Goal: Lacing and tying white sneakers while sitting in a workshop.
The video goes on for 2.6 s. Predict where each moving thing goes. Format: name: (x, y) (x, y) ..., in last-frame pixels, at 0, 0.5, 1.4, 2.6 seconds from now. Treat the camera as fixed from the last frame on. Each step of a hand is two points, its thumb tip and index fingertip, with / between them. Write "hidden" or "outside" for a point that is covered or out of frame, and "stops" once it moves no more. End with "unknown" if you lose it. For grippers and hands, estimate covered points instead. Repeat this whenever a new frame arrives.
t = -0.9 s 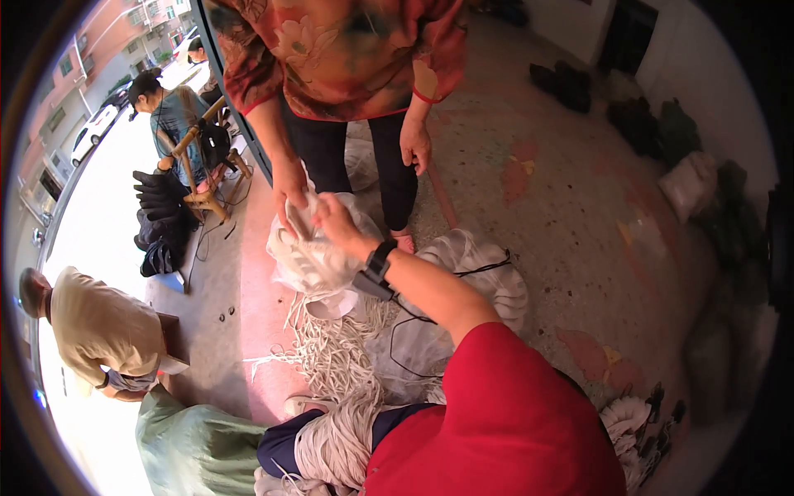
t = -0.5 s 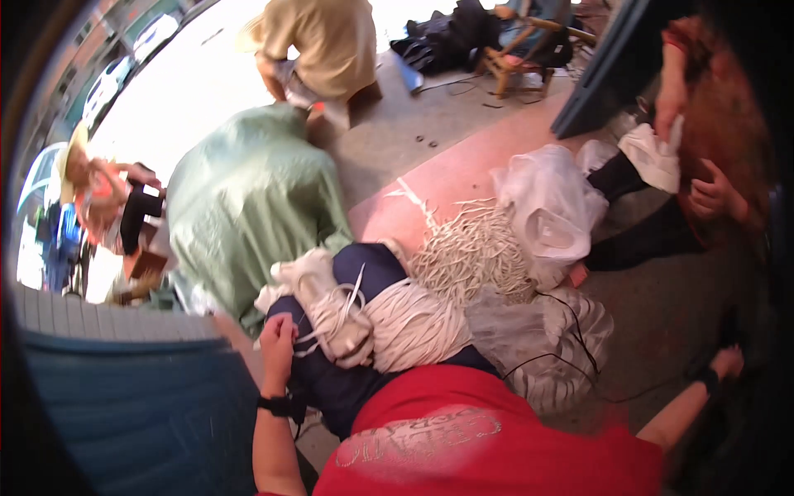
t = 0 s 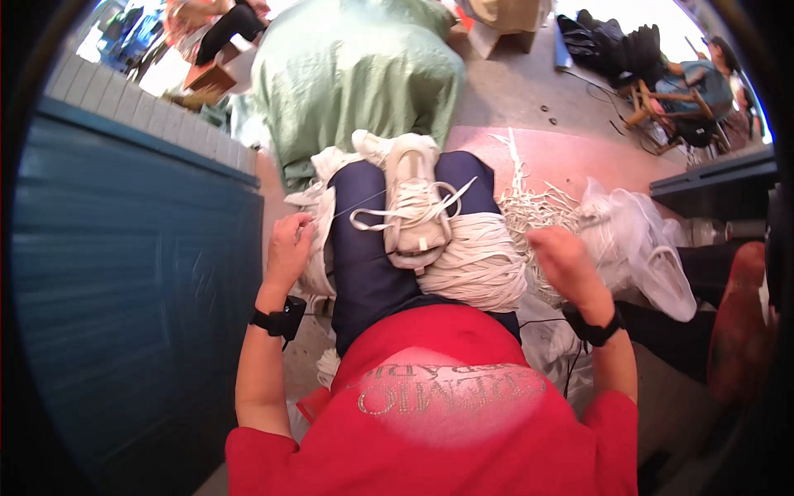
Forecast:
unlaced white sneaker: (319, 238) (325, 248) (354, 237) (420, 183)
left hand: (311, 228)/(308, 219) (299, 267)/(309, 262) (259, 227)/(269, 241) (404, 205)/(398, 181)
right hand: (546, 250)/(542, 240) (350, 240)/(352, 246) (372, 250)/(367, 249) (446, 209)/(429, 212)

